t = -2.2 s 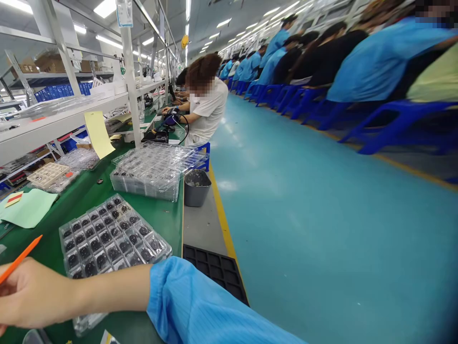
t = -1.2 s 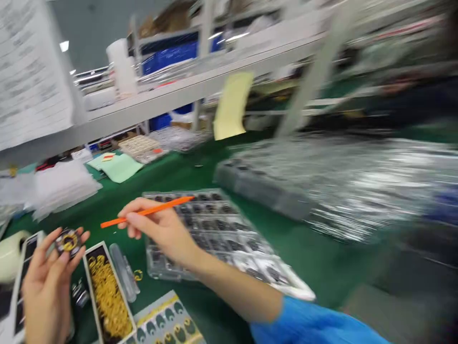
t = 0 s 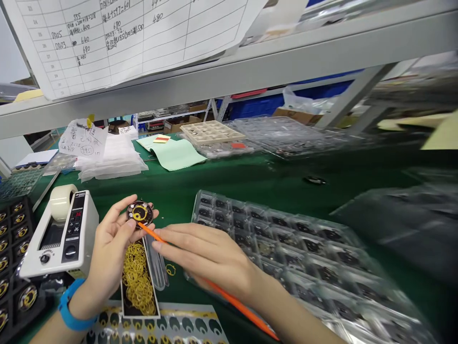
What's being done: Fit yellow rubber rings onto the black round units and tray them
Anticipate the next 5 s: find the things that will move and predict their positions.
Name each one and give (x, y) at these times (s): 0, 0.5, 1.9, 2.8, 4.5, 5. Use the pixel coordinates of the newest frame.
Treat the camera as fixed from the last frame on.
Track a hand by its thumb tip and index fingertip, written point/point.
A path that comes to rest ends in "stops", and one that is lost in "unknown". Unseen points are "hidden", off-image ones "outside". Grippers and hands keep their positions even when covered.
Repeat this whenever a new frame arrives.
orange plastic stick: (208, 282) (210, 267) (187, 255) (147, 240) (333, 274) (306, 236)
black round unit: (140, 213) (151, 220) (155, 233) hidden hidden hidden
black round unit: hidden hidden hidden (113, 201) (155, 222) (166, 233)
yellow rubber ring: (140, 214) (151, 222) (154, 234) hidden hidden hidden
left hand: (139, 215)/(137, 198) (152, 222)/(149, 204) (164, 241)/(159, 218) (122, 207)/(112, 188) (165, 223)/(151, 208) (181, 238)/(177, 227)
right hand: (173, 252)/(155, 251) (172, 233)/(158, 230) (168, 228)/(163, 232) (147, 245)/(151, 247) (348, 278)/(322, 270) (271, 238)/(280, 243)

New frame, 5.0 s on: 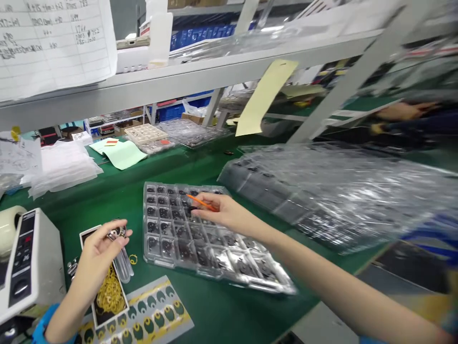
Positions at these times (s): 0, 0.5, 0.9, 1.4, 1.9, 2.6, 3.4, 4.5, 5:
orange plastic stick: (203, 204) (114, 231) (135, 252) (140, 210) (138, 221) (127, 235) (128, 218) (138, 255) (156, 264)
black round unit: (117, 232) (90, 227) (98, 228) (109, 227) (111, 228) (106, 231) (110, 232) (108, 236) (109, 266)
left hand: (127, 232)/(126, 224) (100, 226)/(99, 239) (102, 224)/(105, 221) (117, 234)/(111, 208) (117, 238)/(113, 211) (111, 231)/(109, 219) (117, 227)/(111, 228) (99, 241)/(106, 233) (94, 280)/(105, 290)
right hand: (188, 211)/(193, 213) (109, 233)/(95, 221) (121, 225)/(108, 231) (114, 223)/(120, 231) (117, 221)/(120, 230) (114, 222)/(119, 233) (112, 227)/(119, 235) (119, 226)/(108, 233) (130, 257)/(123, 286)

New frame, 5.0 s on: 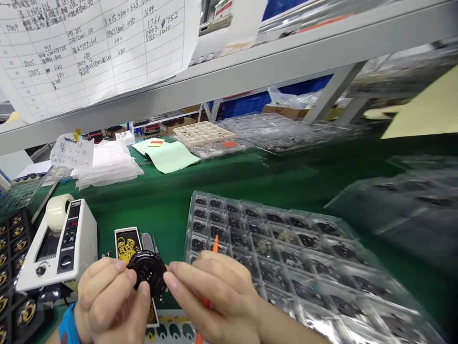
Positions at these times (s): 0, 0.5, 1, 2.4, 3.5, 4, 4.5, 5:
orange plastic stick: (208, 291) (204, 297) (180, 265) (196, 250) (185, 229) (180, 231) (176, 234) (162, 243)
black round unit: (147, 271) (140, 241) (145, 244) (139, 246) (136, 232) (140, 237) (145, 242) (141, 257)
left hand: (129, 279)/(142, 295) (149, 233)/(137, 238) (147, 245)/(150, 233) (146, 238)/(141, 240) (138, 233)/(146, 228) (87, 301)/(98, 306) (67, 301)/(65, 315) (139, 258)/(137, 284)
right hand: (173, 271)/(161, 298) (159, 274)/(150, 270) (157, 241)/(151, 238) (162, 225)/(160, 235) (146, 225)/(165, 254) unknown

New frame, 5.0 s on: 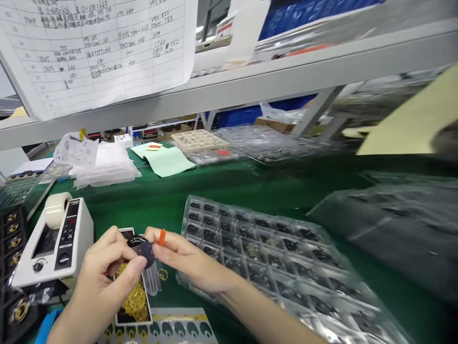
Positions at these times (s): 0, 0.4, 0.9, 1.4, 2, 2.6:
black round unit: (141, 252) (143, 255) (145, 254) (145, 256) (142, 256) (144, 267)
left hand: (139, 253)/(136, 278) (134, 257)/(130, 284) (136, 255)/(133, 279) (134, 255)/(131, 280) (106, 244)/(107, 256) (154, 274)/(153, 249)
right hand: (153, 243)/(154, 256) (154, 246)/(158, 261) (153, 247)/(156, 263) (152, 249)/(154, 266) (150, 248)/(155, 264) (146, 256)/(155, 273)

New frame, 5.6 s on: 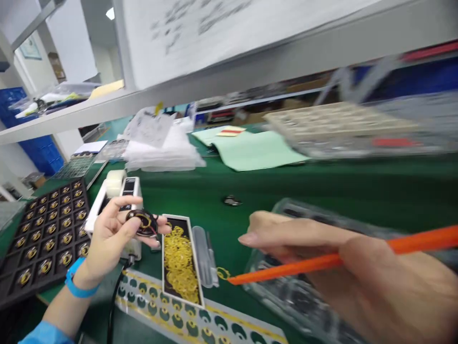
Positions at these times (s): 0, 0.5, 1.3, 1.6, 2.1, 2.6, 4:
orange plastic stick: hidden (332, 232) (268, 259) (333, 266) (246, 249) (349, 237) (219, 222)
black round unit: (142, 223) (189, 193) (181, 195) (182, 195) (189, 202) (187, 204) (192, 212)
yellow rubber ring: (144, 221) (187, 193) (180, 194) (181, 196) (189, 203) (186, 204) (191, 212)
left hand: (138, 217)/(137, 208) (184, 199)/(185, 176) (180, 196)/(181, 177) (184, 199)/(181, 179) (193, 205)/(190, 186) (199, 207)/(192, 191) (198, 221)/(200, 199)

